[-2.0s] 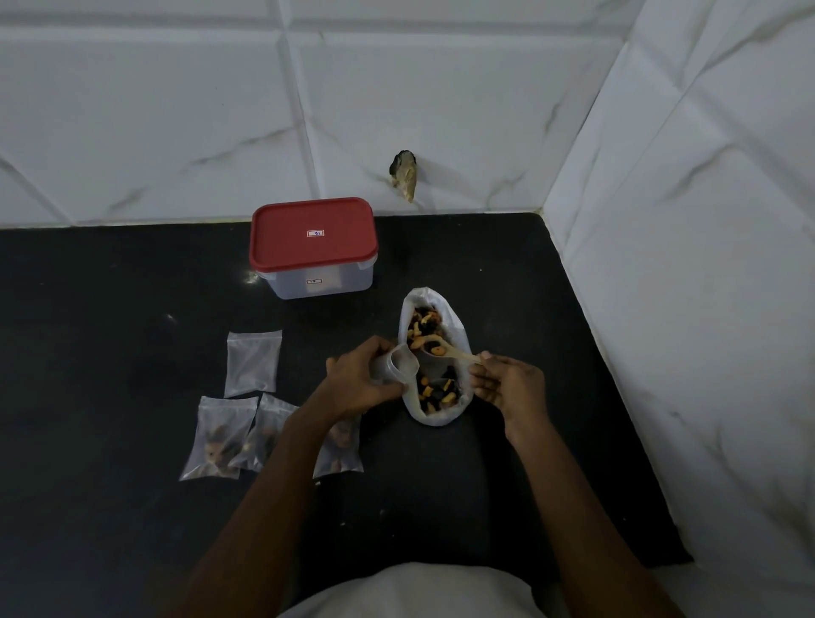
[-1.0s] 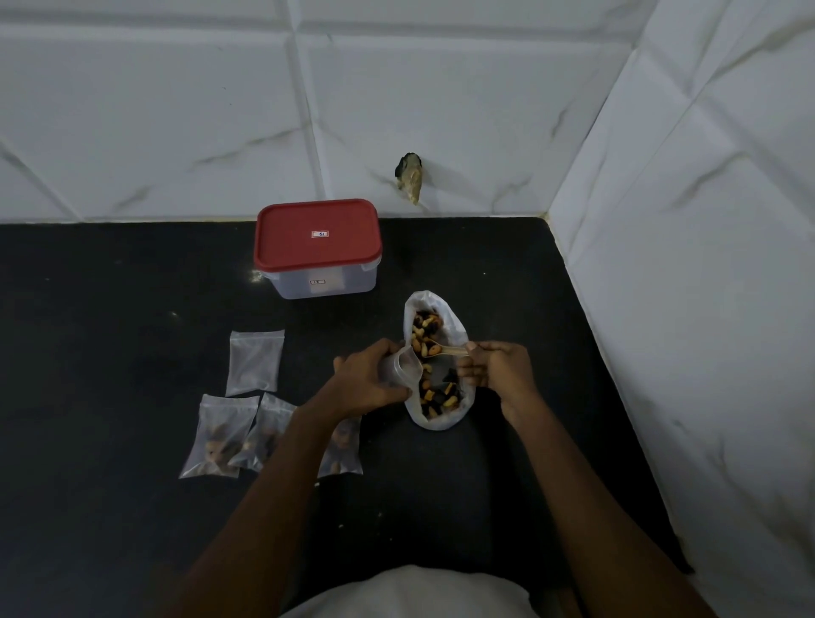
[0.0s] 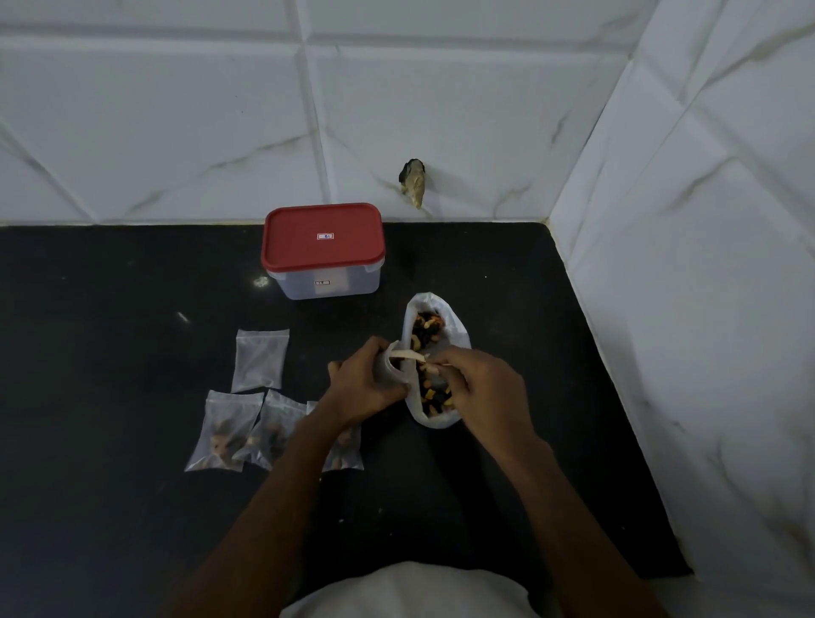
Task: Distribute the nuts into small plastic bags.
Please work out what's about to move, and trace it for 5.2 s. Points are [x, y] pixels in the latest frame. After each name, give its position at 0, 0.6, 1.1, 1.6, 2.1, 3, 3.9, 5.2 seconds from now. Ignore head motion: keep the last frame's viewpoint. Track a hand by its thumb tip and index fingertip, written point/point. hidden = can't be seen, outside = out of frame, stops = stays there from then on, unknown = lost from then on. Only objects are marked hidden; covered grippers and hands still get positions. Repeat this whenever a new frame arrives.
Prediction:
small wooden spoon: [419, 358] [463, 364] hidden hidden hidden [451, 373] stops
small clear zip bag: [391, 367] [385, 366] [400, 356] [397, 356] [366, 370] [345, 385] [349, 403] [370, 409]
left hand: [409, 385]/[398, 350] [413, 376]/[386, 342] [428, 388]/[388, 327] [394, 335]/[398, 326] [361, 350]/[369, 341] [326, 374]/[336, 368] [336, 397]/[311, 395] [342, 397]/[341, 394]
right hand: [443, 365]/[427, 353] [477, 366]/[481, 370] [417, 350]/[420, 341] [418, 332]/[414, 335] [389, 345]/[384, 353] [360, 366]/[355, 370] [365, 384]/[361, 385] [373, 398]/[384, 414]

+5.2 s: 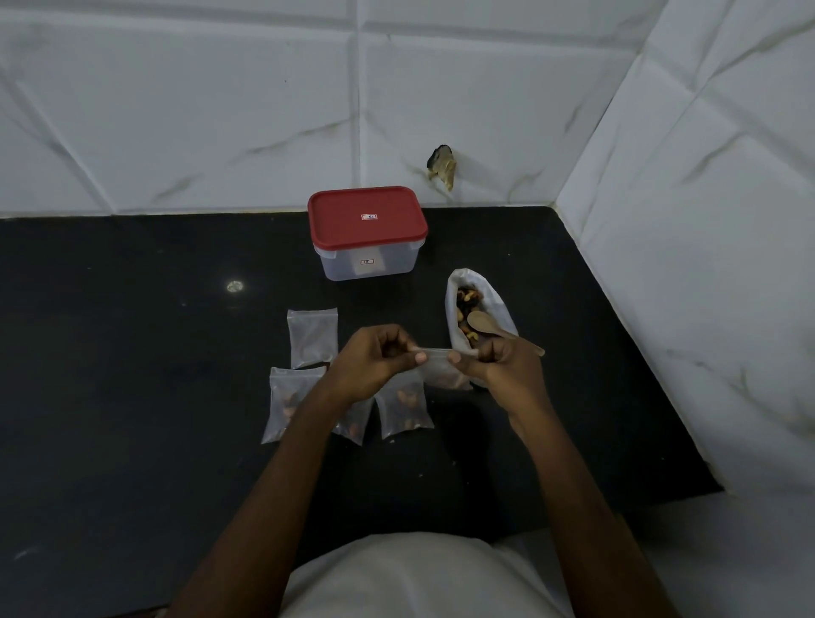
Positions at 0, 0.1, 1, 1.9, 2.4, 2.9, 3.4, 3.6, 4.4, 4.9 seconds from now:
small wooden spoon: [503, 334] [503, 334] [503, 334] [503, 334] [503, 334] [503, 334] [507, 334] [527, 320] stops
small clear zip bag: [442, 368] [443, 382] [456, 407] stops
small clear zip bag: [313, 336] [313, 336] [320, 336] [413, 361] [423, 381] [448, 358] [453, 361] [461, 374] [468, 387] [471, 384]
left hand: [421, 357]/[419, 354] [423, 361]/[425, 359] [324, 329]/[299, 308] [414, 362]/[419, 311] [421, 372]/[431, 347] [470, 385]/[468, 332] [479, 383]/[467, 338] [481, 390]/[476, 352] [493, 404]/[481, 368] [496, 399]/[490, 369]
right hand: [450, 355]/[465, 367] [461, 364]/[465, 371] [460, 340]/[464, 348] [437, 352]/[433, 344] [444, 385]/[436, 375] [463, 352]/[456, 366] [519, 340]/[524, 343] [543, 312]/[541, 317] [526, 296]/[529, 303] [526, 296]/[529, 306]

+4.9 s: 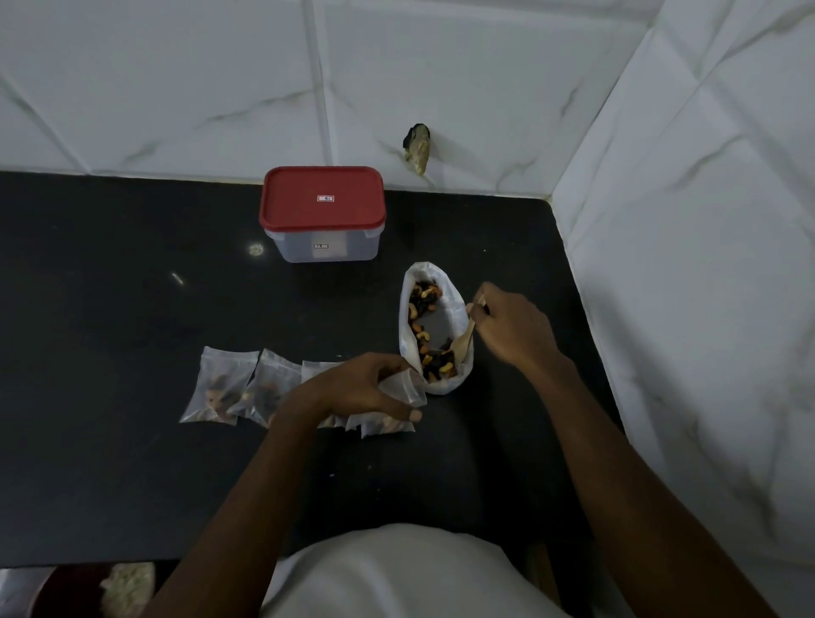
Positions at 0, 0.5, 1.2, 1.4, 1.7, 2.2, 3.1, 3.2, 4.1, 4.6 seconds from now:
small wooden spoon: [469, 331] [465, 340] [465, 361] [472, 360] [477, 346] [436, 339] [474, 313] [466, 311] [460, 318] [464, 323]
small clear zip bag: [401, 389] [401, 387] [402, 383] [396, 374] [404, 357] [404, 352] [392, 324] [394, 323] [396, 330] [397, 334]
left hand: [417, 410]/[423, 375] [415, 408]/[422, 377] [423, 404]/[420, 368] [415, 396]/[413, 363] [426, 377]/[415, 334] [427, 373]/[419, 332] [410, 342]/[401, 307] [412, 342]/[406, 308] [414, 348]/[405, 315] [412, 352]/[404, 318]
right hand: [473, 302]/[475, 312] [474, 317]/[472, 329] [485, 353]/[474, 359] [493, 355]/[480, 359] [505, 341]/[494, 345] [440, 329]/[437, 338] [492, 305]/[487, 315] [484, 301]/[479, 313] [487, 316]/[475, 320] [484, 315]/[473, 326]

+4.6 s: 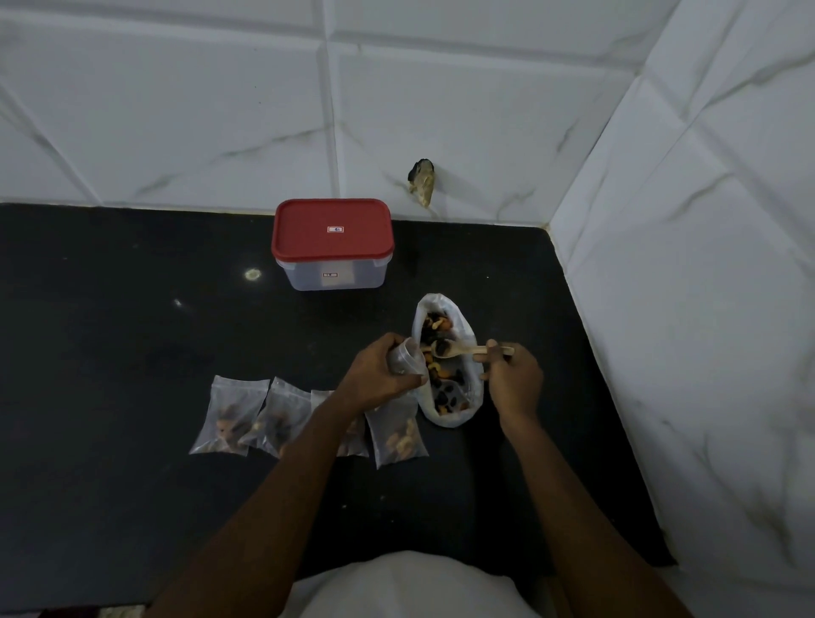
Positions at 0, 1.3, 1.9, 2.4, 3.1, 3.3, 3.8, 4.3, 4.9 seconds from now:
small wooden spoon: [472, 349] [428, 351] [467, 363] stops
small clear zip bag: [406, 361] [399, 361] [391, 345] [386, 350] [332, 373] [328, 371] [329, 366] [323, 365] [319, 366]
left hand: [422, 378]/[413, 344] [414, 376]/[406, 345] [412, 368]/[389, 323] [397, 354]/[378, 303] [326, 351]/[333, 352] [322, 347]/[328, 348] [325, 343]/[330, 342] [322, 340]/[326, 341] [318, 344]/[323, 345]
right hand: [491, 341]/[481, 352] [444, 356]/[434, 343] [471, 360]/[476, 361] [408, 329]/[403, 336] [351, 339]/[349, 346] [347, 338]/[348, 346] [350, 336]/[344, 343] [343, 339]/[339, 343] [344, 343]/[341, 346]

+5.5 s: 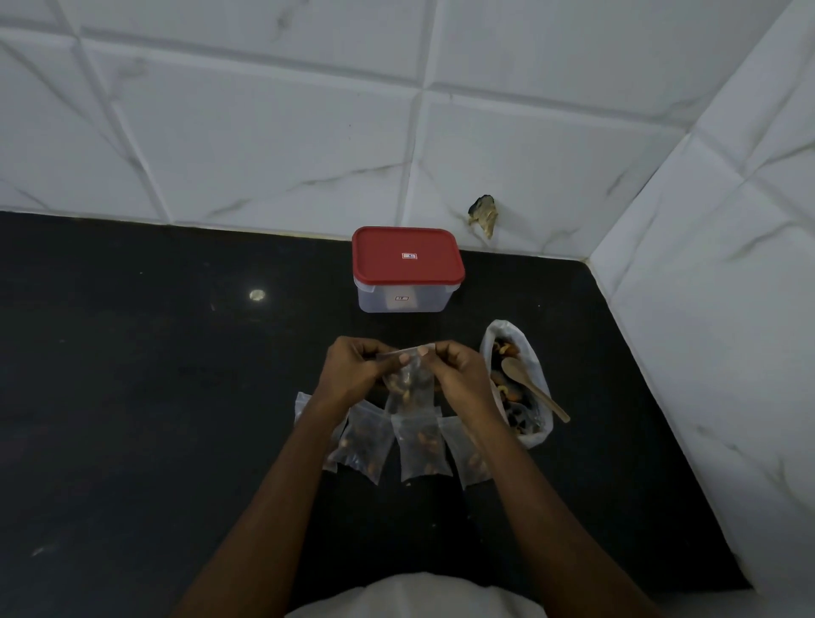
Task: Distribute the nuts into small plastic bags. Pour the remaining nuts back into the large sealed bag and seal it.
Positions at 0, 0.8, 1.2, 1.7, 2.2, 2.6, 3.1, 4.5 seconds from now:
left hand: [404, 358]/[403, 358] [409, 363]/[409, 359] [404, 362]/[404, 362] [398, 361]/[400, 368] [390, 344]/[381, 353] [395, 352]/[371, 343] [394, 388]/[379, 359] [451, 370]/[452, 355]
right hand: [421, 349]/[417, 354] [433, 354]/[429, 365] [423, 357]/[420, 361] [427, 363]/[426, 374] [421, 350]/[419, 355] [424, 352]/[432, 355] [424, 385]/[426, 371] [530, 385]/[536, 379]

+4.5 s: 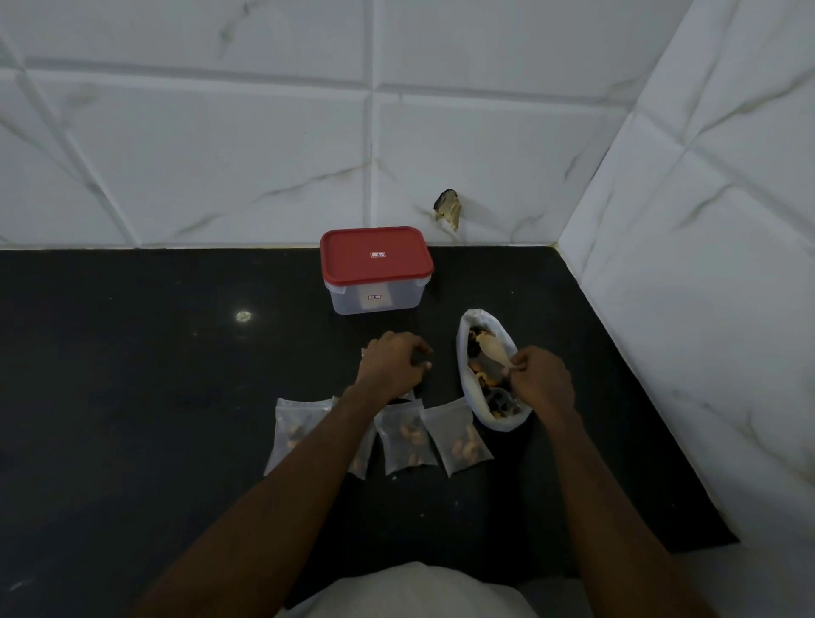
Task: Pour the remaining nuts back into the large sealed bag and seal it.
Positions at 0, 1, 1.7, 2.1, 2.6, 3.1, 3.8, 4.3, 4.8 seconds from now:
small wooden spoon: [509, 364] [438, 276] stops
large white bag of nuts: [493, 370] [493, 370] [492, 373] [498, 375] [495, 383] [502, 393] [500, 373] [502, 361] [494, 362]
left hand: [428, 361]/[428, 347] [428, 324]/[431, 318] [467, 354]/[465, 365] [477, 353]/[474, 352] [469, 339]/[463, 359] [466, 336]/[474, 346] [472, 388]/[473, 365] [479, 388]/[478, 359] [481, 385]/[475, 365]
right hand: [508, 368]/[513, 362] [439, 284]/[441, 289] [519, 351]/[510, 366] [511, 348]/[512, 353] [503, 357]/[516, 349] [504, 335]/[492, 360] [525, 365]/[511, 367] [523, 383]/[515, 381] [501, 391]/[502, 386]

